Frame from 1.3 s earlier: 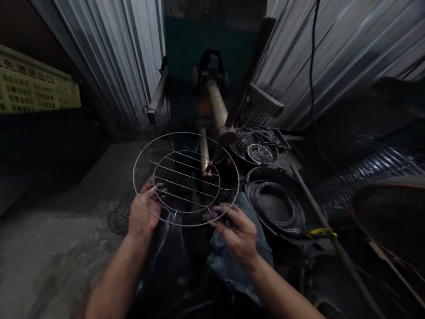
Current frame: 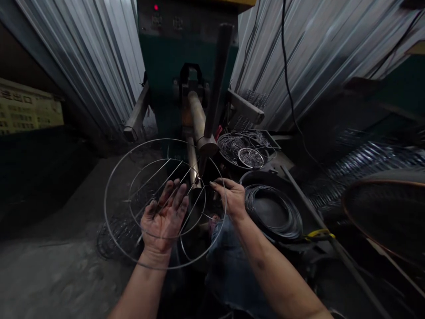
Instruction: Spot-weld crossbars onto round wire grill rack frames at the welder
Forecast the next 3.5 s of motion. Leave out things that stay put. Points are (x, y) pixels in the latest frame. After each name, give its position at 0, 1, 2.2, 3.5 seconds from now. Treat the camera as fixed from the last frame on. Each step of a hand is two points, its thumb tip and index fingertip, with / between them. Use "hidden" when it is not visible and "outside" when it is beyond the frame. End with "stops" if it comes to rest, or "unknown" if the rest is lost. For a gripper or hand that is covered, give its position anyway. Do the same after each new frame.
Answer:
round wire grill rack: (167, 198) (173, 207) (177, 209) (203, 224)
left hand: (159, 198)/(170, 181) (177, 205)/(179, 187) (188, 207)/(187, 186) (141, 255)/(135, 244)
right hand: (212, 181)/(214, 182) (207, 171)/(207, 171) (224, 191)/(225, 190) (220, 189)/(224, 183)

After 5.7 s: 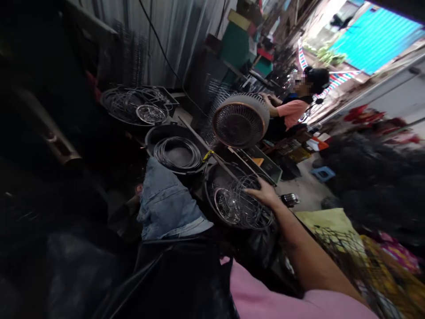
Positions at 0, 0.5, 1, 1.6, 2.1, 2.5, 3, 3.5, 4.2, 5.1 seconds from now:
round wire grill rack: hidden (249, 192) (219, 155) (53, 255) outside outside outside (21, 216) (25, 219) (7, 219)

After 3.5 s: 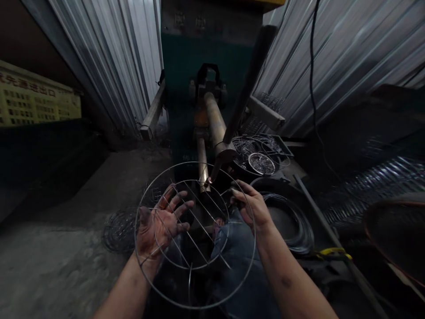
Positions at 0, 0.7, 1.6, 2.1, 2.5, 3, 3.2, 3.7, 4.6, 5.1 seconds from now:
round wire grill rack: (192, 226) (190, 226) (184, 219) (184, 214) (184, 213) (193, 213) (186, 211) (184, 212) (177, 196) (180, 196)
left hand: (146, 205)/(174, 186) (158, 183)/(186, 183) (160, 198)/(196, 190) (162, 195)/(192, 182) (163, 194)/(192, 182) (163, 197)/(192, 188) (161, 195)/(192, 185) (161, 196)/(191, 183) (155, 190)/(181, 172) (159, 186)/(180, 176)
right hand: (234, 190)/(235, 182) (224, 180)/(225, 177) (219, 177)/(222, 176) (217, 173)/(220, 171) (218, 173)/(221, 170) (217, 177)/(221, 172) (217, 176)/(220, 171) (225, 199)/(226, 186) (221, 176)/(224, 174) (222, 187)/(224, 181)

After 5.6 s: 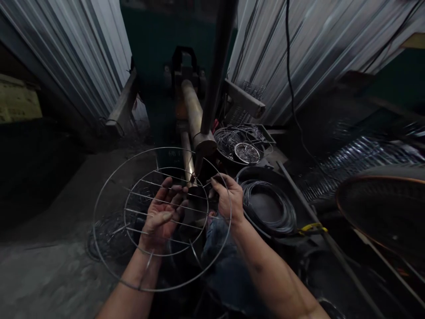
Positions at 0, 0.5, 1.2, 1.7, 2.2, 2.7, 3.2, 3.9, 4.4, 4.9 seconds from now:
round wire grill rack: (166, 213) (165, 209) (166, 210) (170, 212) (174, 214) (162, 207) (169, 205) (165, 216) (163, 210) (161, 210)
left hand: (171, 212)/(169, 180) (173, 203)/(162, 181) (170, 217)/(163, 183) (175, 220)/(167, 189) (182, 227)/(169, 189) (183, 221)/(154, 186) (156, 200)/(172, 186) (172, 200)/(184, 188) (173, 196)/(184, 184) (172, 195)/(182, 183)
right hand: (210, 180)/(212, 179) (198, 167)/(199, 164) (214, 201)/(215, 185) (217, 193)/(221, 191) (216, 188)/(220, 189) (214, 199)/(215, 193) (209, 178)/(211, 177) (203, 177)/(206, 176) (204, 171)/(206, 172) (202, 169)/(202, 168)

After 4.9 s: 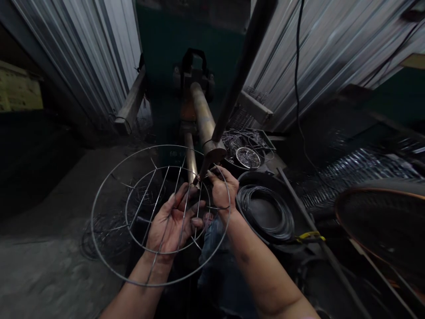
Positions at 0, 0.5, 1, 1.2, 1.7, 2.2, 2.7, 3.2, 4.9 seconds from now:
round wire grill rack: (165, 211) (166, 212) (160, 204) (161, 199) (161, 196) (165, 211) stops
left hand: (177, 196)/(187, 184) (180, 201)/(188, 185) (178, 189)/(178, 173) (178, 186)/(177, 169) (176, 182)/(177, 168) (185, 192)/(182, 176) (179, 186)/(177, 179) (171, 181)/(170, 176) (119, 250)/(92, 244)
right hand: (208, 171)/(208, 171) (218, 204)/(218, 201) (210, 178)/(212, 177) (209, 174)/(211, 173) (209, 171)/(210, 172) (217, 195)/(216, 194) (210, 174)/(210, 174) (204, 170)/(202, 170) (220, 210)/(221, 202)

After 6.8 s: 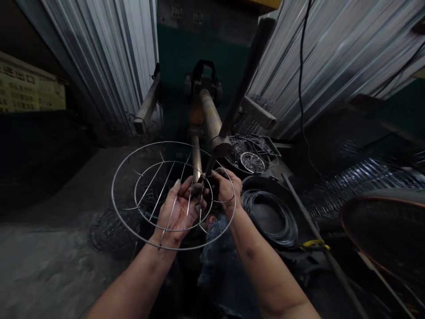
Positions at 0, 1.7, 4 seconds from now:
round wire grill rack: (173, 195) (100, 262) hidden
left hand: (180, 182)/(194, 178) (19, 304)/(31, 280) (170, 255)/(181, 230)
right hand: (212, 171)/(214, 174) (156, 260)/(166, 242) outside/(282, 316)

